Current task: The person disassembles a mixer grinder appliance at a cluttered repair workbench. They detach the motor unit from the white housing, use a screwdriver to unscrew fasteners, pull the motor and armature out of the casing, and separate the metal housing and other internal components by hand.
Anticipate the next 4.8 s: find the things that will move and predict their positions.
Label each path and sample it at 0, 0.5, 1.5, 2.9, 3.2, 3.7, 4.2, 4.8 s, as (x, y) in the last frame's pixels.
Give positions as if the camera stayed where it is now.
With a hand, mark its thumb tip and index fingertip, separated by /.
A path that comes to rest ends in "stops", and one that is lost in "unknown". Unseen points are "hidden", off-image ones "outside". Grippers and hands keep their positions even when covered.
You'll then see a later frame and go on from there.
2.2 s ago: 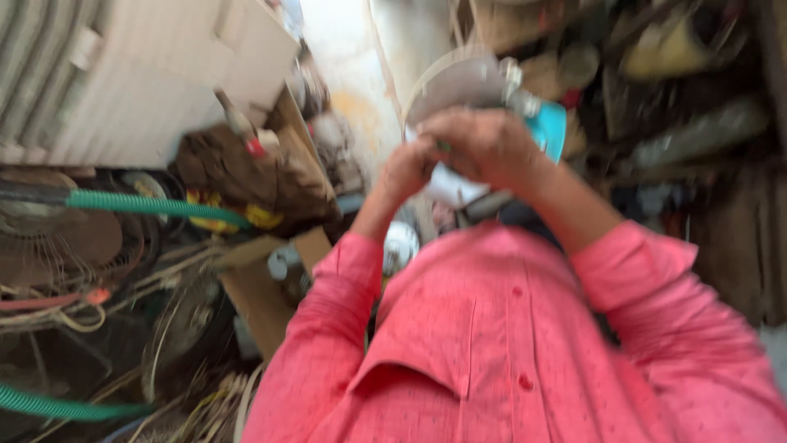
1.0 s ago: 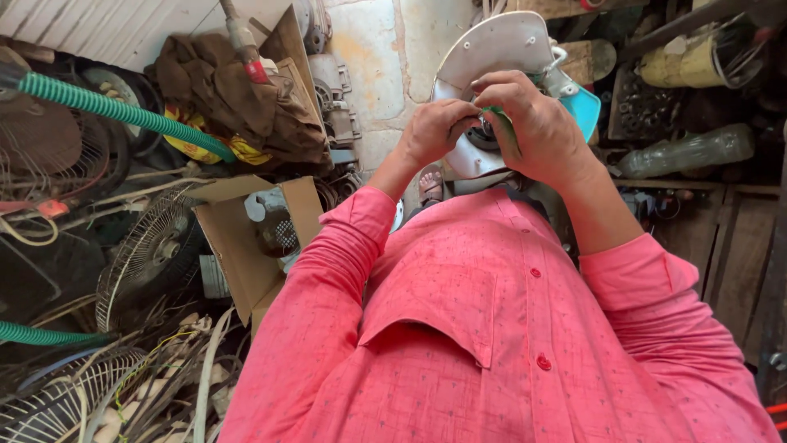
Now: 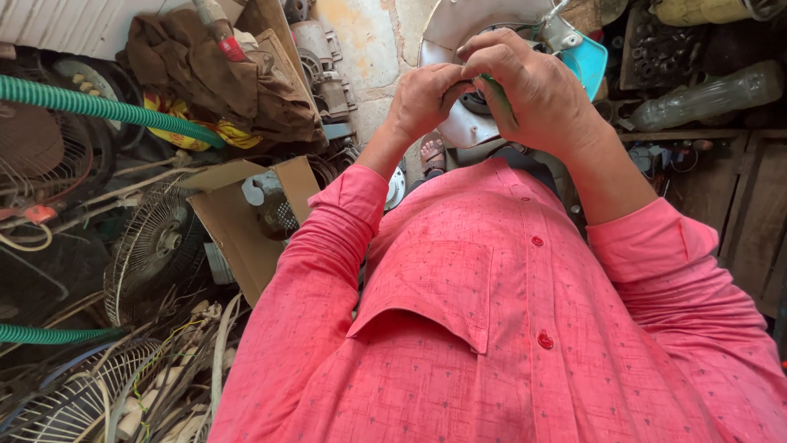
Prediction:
green-handled screwdriver: (483, 81) (480, 82) (483, 73) (490, 99) (496, 104) (486, 105) (490, 104) (495, 101)
left hand: (471, 89)/(471, 76) (466, 86)/(458, 61) (443, 86)/(443, 85) (485, 112)/(494, 83) (474, 113)/(495, 97) (475, 116)/(483, 104) (480, 116)/(490, 103) (482, 109)/(489, 92)
right hand: (479, 81)/(473, 64) (474, 88)/(471, 69) (463, 78)/(465, 76) (490, 106)/(494, 88) (486, 112)/(490, 93) (483, 117)/(481, 93) (490, 114)/(485, 91) (497, 111)/(496, 90)

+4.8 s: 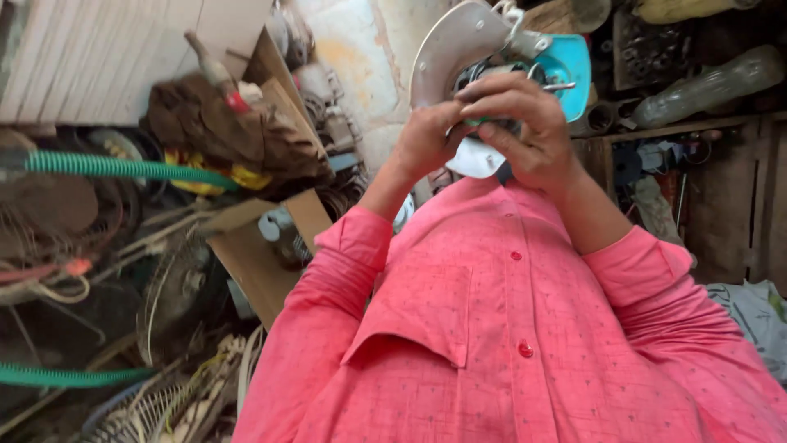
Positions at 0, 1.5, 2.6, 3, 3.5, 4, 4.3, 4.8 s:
white and turquoise mixer grinder housing with motor: (492, 86) (493, 93) (512, 109) (512, 109) (508, 108) (504, 110) stops
green-handled screwdriver: (472, 123) (588, 59) (504, 50) (507, 50) (519, 40) (512, 61) (510, 63) (498, 76)
left hand: (471, 128)/(475, 112) (448, 79)/(420, 65) (458, 86)/(480, 77) (457, 85)/(479, 78) (456, 84)/(480, 77) (456, 88)/(481, 91) (463, 96)/(484, 96) (452, 52)/(482, 68)
right hand: (476, 132)/(471, 114) (605, 75)/(681, 42) (516, 58)/(531, 28) (519, 60)/(534, 31) (536, 44)/(558, 11) (558, 36)/(534, 59) (553, 28)/(537, 66) (515, 49)/(503, 80)

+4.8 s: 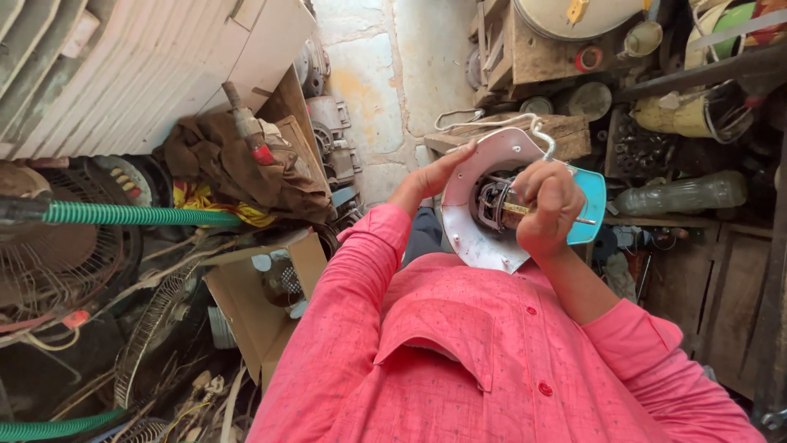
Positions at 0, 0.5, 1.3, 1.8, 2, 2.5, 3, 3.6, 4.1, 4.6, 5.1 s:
white and turquoise mixer grinder housing with motor: (514, 201) (516, 204) (506, 198) (503, 197) (502, 195) (500, 186) (496, 179) (504, 185) stops
green-handled screwdriver: (529, 197) (525, 200) (523, 182) (509, 182) (505, 181) (502, 166) (503, 146) (515, 161) (514, 171) (512, 170) (509, 164)
left hand: (477, 139)/(499, 153) (489, 155)/(502, 165) (481, 148)/(489, 156) (479, 141)/(485, 143) (482, 135)/(480, 131) (447, 131)/(445, 118) (446, 140)/(435, 137) (456, 153)/(450, 147) (458, 164)/(454, 159) (458, 166)/(453, 161) (460, 163)/(451, 154)
right hand: (551, 184)/(531, 198) (536, 201)/(527, 217) (516, 190)/(539, 180) (507, 186)/(516, 176) (504, 182)/(520, 168) (500, 163)/(503, 148) (496, 149)/(497, 133) (513, 161)/(512, 144) (507, 170)/(515, 156) (506, 174)/(515, 154) (509, 161)/(507, 143)

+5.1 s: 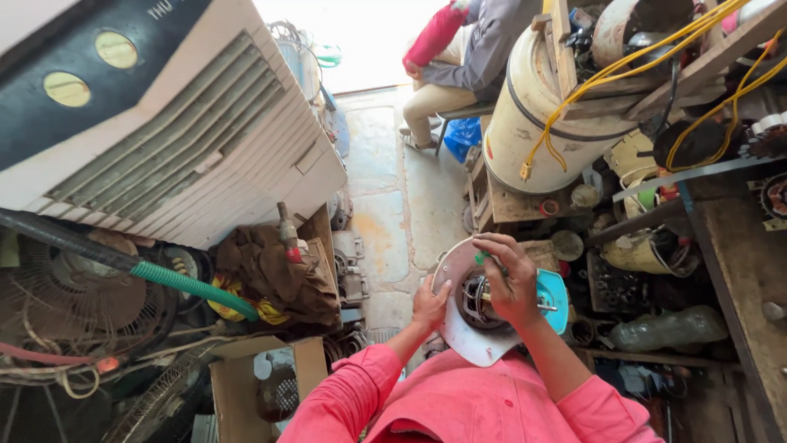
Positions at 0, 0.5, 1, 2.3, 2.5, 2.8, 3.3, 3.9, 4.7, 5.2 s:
white and turquoise mixer grinder housing with motor: (494, 300) (493, 301) (491, 300) (490, 300) (497, 296) (494, 295) (493, 297) (483, 315) stops
green-handled screwdriver: (481, 260) (483, 251) (479, 254) (533, 285) (638, 324) (621, 320) (609, 311) (571, 301) (562, 300) (552, 285)
left hand: (452, 276)/(446, 271) (451, 275)/(445, 267) (448, 275)/(442, 268) (455, 302)/(427, 266) (477, 329)/(467, 279) (507, 346)/(480, 289) (484, 343)/(456, 302) (439, 325)/(405, 303) (441, 325)/(410, 302) (443, 325)/(416, 304)
right hand: (481, 259)/(477, 243) (480, 253)/(477, 238) (475, 256)/(472, 242) (533, 293)/(558, 283) (648, 338)/(724, 347) (633, 341)/(696, 339) (624, 328)/(676, 319) (571, 319)/(606, 310) (558, 315)/(586, 306) (583, 322)/(565, 311)

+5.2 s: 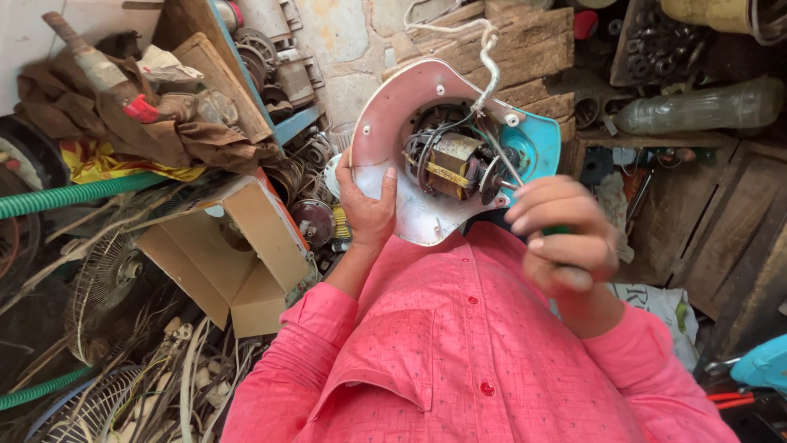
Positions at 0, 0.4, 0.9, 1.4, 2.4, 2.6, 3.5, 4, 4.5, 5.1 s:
white and turquoise mixer grinder housing with motor: (446, 153) (447, 154) (449, 141) (448, 143) (450, 144) (452, 143) (446, 187) stops
green-handled screwdriver: (526, 194) (494, 168) (504, 162) (499, 155) (519, 134) (518, 132) (513, 119) (509, 115) (529, 115) (519, 105)
left hand: (391, 171)/(353, 146) (391, 166)/(354, 143) (392, 137)/(366, 116) (383, 126)/(381, 122) (367, 98)/(381, 129) (366, 100)/(379, 128) (504, 116)/(522, 85) (513, 120)/(508, 91) (520, 131)/(526, 96) (509, 125)/(526, 87)
right hand: (554, 280)/(537, 237) (500, 221)/(487, 216) (501, 167)/(525, 162) (487, 159)/(515, 152) (516, 128)/(535, 120) (518, 132)/(531, 122) (494, 127)/(521, 123) (516, 134)/(526, 124) (523, 130)/(549, 125) (538, 120)/(540, 98)

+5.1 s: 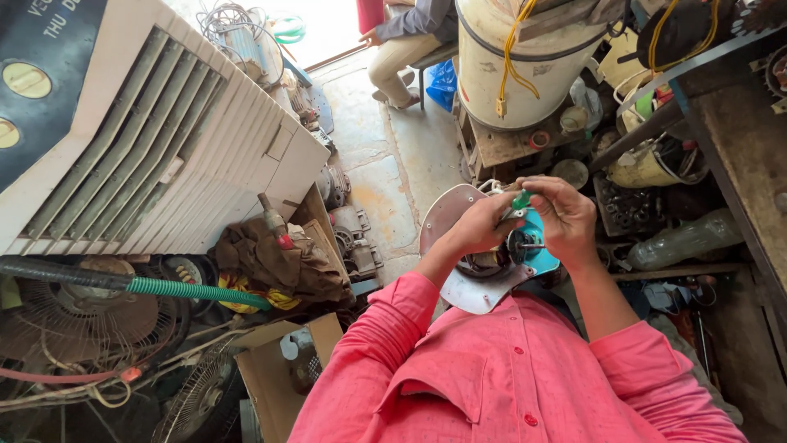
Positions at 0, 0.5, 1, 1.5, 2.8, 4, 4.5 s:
white and turquoise mixer grinder housing with motor: (486, 249) (486, 249) (486, 249) (486, 249) (474, 253) (491, 251) (503, 253)
green-handled screwdriver: (520, 202) (526, 201) (514, 201) (524, 201) outside hidden hidden
left hand: (520, 223)/(523, 199) (522, 215)/(517, 198) (517, 218)/(514, 199) (516, 220)/(516, 200) (417, 270)/(416, 271) (432, 255)/(440, 255) (440, 254)/(450, 253)
right hand: (530, 198)/(528, 189) (513, 199)/(518, 184) (508, 206)/(516, 188) (518, 201)/(519, 190) outside (566, 240)/(571, 258) (585, 239)/(589, 259)

